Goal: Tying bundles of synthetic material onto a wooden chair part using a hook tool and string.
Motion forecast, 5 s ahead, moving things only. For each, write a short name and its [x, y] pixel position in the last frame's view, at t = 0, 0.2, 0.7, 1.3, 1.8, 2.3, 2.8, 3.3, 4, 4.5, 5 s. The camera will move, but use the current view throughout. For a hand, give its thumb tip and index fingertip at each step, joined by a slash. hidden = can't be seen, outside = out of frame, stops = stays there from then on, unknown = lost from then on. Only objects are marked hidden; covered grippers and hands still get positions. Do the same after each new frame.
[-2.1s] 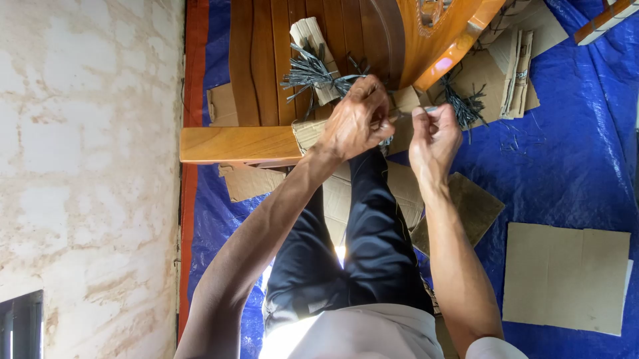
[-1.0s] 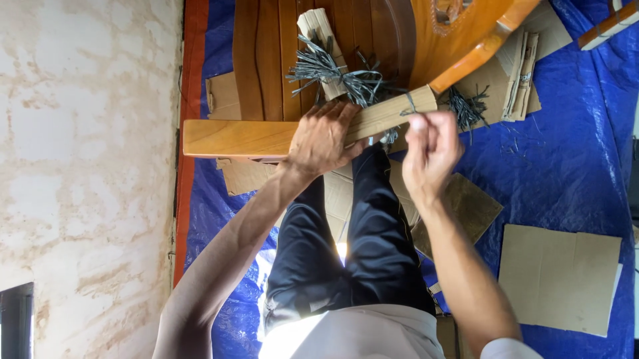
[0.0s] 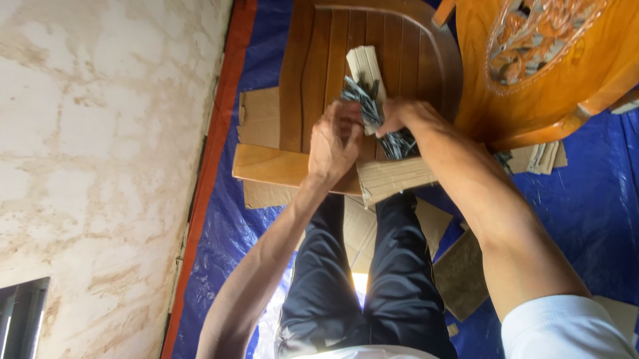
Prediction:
bundle of grey plastic strings: [379, 118] [374, 115] [368, 84] [361, 103] [353, 111] [355, 109] [368, 106] [384, 100] [400, 119] stops
grey plastic string: hidden hidden hidden hidden hidden hidden [318, 94] [264, 46] [512, 179] [426, 221] [432, 195]
left hand: [356, 125]/[356, 107] [358, 124]/[359, 106] [330, 82]/[330, 78] [349, 82]/[330, 67] [339, 82]/[342, 90] [332, 80]/[331, 66] [305, 83]/[309, 71] [175, 46]/[179, 21] [471, 136]/[463, 99] [439, 171]/[431, 145] [454, 144]/[414, 156]
right hand: [379, 137]/[391, 118] [384, 137]/[387, 121] [382, 109]/[384, 99] [377, 123]/[376, 116] [371, 135]/[372, 123] [363, 124]/[368, 122] [377, 121]/[378, 115] [387, 114]/[390, 117] [497, 211]/[470, 209] [435, 196]/[433, 197] [438, 160]/[433, 166]

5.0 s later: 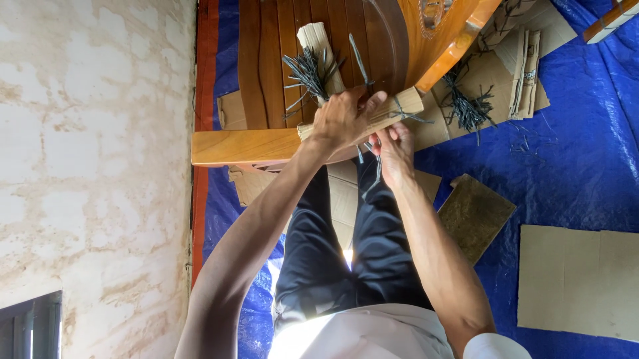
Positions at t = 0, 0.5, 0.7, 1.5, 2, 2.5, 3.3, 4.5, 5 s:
grey plastic string: [377, 155] [381, 136] [381, 146] [397, 144] [400, 138] [401, 134] [384, 127] [381, 141] [387, 136]
left hand: [381, 101]/[354, 123] [375, 107]/[375, 101] [373, 117]/[375, 108] [371, 132]/[382, 117] [386, 152]/[397, 134] [400, 139]/[392, 112] [370, 125]/[370, 117] [376, 129]/[376, 126] [384, 129]/[377, 124]
right hand: [375, 121]/[373, 127] [387, 141]/[389, 137] [390, 146]/[381, 137] [389, 133]/[389, 123] [393, 126]/[391, 113] [387, 145]/[381, 154] [386, 129]/[376, 128] [376, 138]/[386, 138] [380, 140]/[388, 139]

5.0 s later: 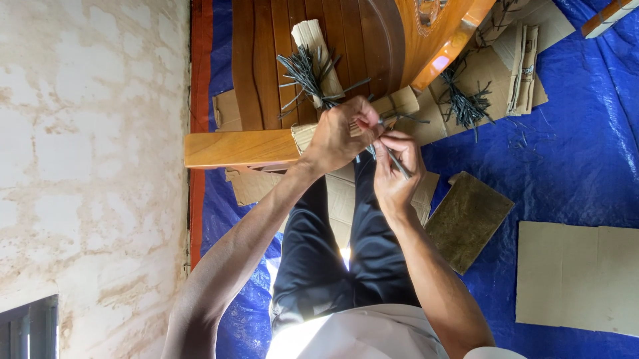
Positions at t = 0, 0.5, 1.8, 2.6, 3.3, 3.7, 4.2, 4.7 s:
grey plastic string: [382, 138] [374, 125] [396, 126] [391, 123] [380, 119] [380, 120] [383, 118] [381, 127]
left hand: [379, 130]/[372, 125] [350, 81]/[354, 84] [392, 130]/[396, 115] [375, 132]/[374, 123] [374, 129]/[372, 119] [365, 116]/[352, 88] [376, 142]/[375, 124] [368, 138]/[365, 130]
right hand: [376, 141]/[384, 140] [381, 146]/[383, 144] [381, 137]/[381, 139] [384, 126]/[385, 118] [379, 130]/[382, 122] [383, 130]/[388, 122] [384, 124]/[385, 119] [387, 126]/[393, 129]

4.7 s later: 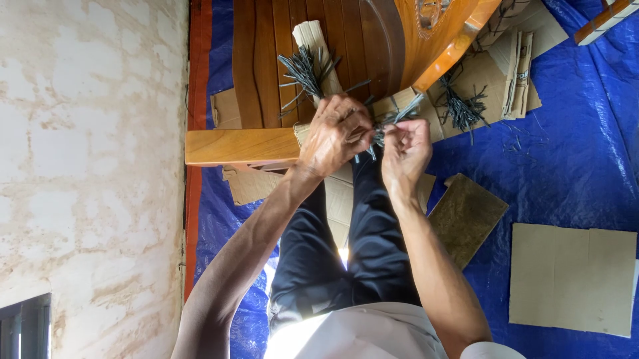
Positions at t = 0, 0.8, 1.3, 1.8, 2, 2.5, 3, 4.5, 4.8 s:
bundle of grey plastic strings: [313, 83] [324, 94] [329, 96] [310, 79] [314, 90] [314, 92] [300, 42] [304, 69] [303, 71]
left hand: [370, 137]/[367, 128] [316, 102]/[324, 84] [329, 116]/[332, 97] [298, 63]/[297, 60] [305, 70]/[300, 50] [333, 122]/[338, 109] [308, 51]/[294, 37] [309, 77]/[309, 68] [307, 79]/[306, 68]
right hand: [389, 125]/[395, 128] [394, 152]/[394, 154] [370, 156]/[373, 152] [336, 72]/[338, 65] [340, 67]/[341, 60] [358, 58]/[354, 51] [353, 50]/[353, 46] [348, 43]/[347, 40] [360, 41]/[358, 46]

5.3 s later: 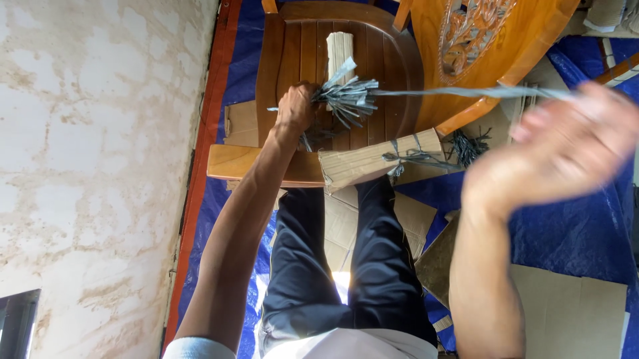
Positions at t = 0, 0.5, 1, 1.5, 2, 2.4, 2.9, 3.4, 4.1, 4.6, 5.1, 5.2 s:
bundle of grey plastic strings: [324, 96] [331, 113] stops
grey plastic string: [469, 92] [407, 202] [401, 212] [377, 168] [376, 167] [374, 168] [378, 164] [393, 166] [383, 160] [382, 159] stops
left hand: [318, 103]/[320, 93] [398, 222]/[414, 189] [371, 163]/[368, 140] [371, 164]/[365, 134] [376, 162]/[365, 127] [376, 126]/[373, 114] [366, 123]/[362, 100] [375, 158]/[372, 108] [387, 185]/[398, 156] [386, 196]/[395, 179] [369, 155]/[382, 142] [373, 163]/[381, 153]
right hand: [585, 100]/[574, 100] [443, 195]/[442, 194] [390, 224]/[377, 228] [372, 169]/[367, 166] [374, 155]/[373, 151] [368, 154]/[365, 159] [382, 175]/[378, 170] [387, 172]/[386, 164] [387, 170]/[389, 157] [385, 167]/[384, 155] [376, 171]/[372, 162] [374, 171]/[371, 163]

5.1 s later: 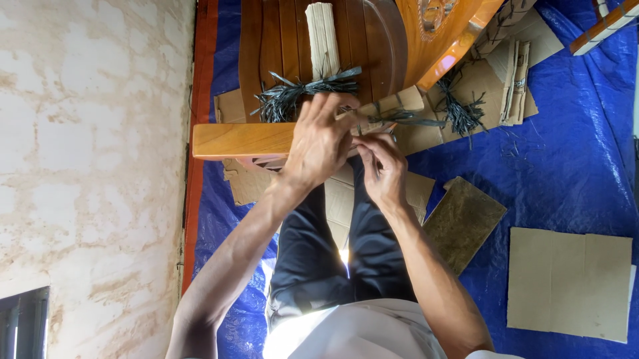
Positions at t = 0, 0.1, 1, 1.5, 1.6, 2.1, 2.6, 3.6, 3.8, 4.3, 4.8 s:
left hand: [350, 129]/[361, 114] [355, 137]/[362, 126] [366, 143]/[355, 134] [357, 97]/[341, 111] [357, 97]/[342, 111] [356, 127]/[354, 122] [361, 143]/[363, 131] [355, 133]/[360, 125] [357, 136]/[360, 127] [358, 136]/[355, 126] [357, 127]/[364, 110]
right hand: [361, 145]/[356, 137] [359, 146]/[355, 138] [358, 149]/[367, 149] [366, 153]/[368, 157] [367, 151]/[371, 158] [375, 146]/[379, 147] [362, 131]/[366, 126] [362, 136]/[362, 129] [360, 139]/[363, 133] [369, 129]/[372, 123] [366, 128]/[373, 125]

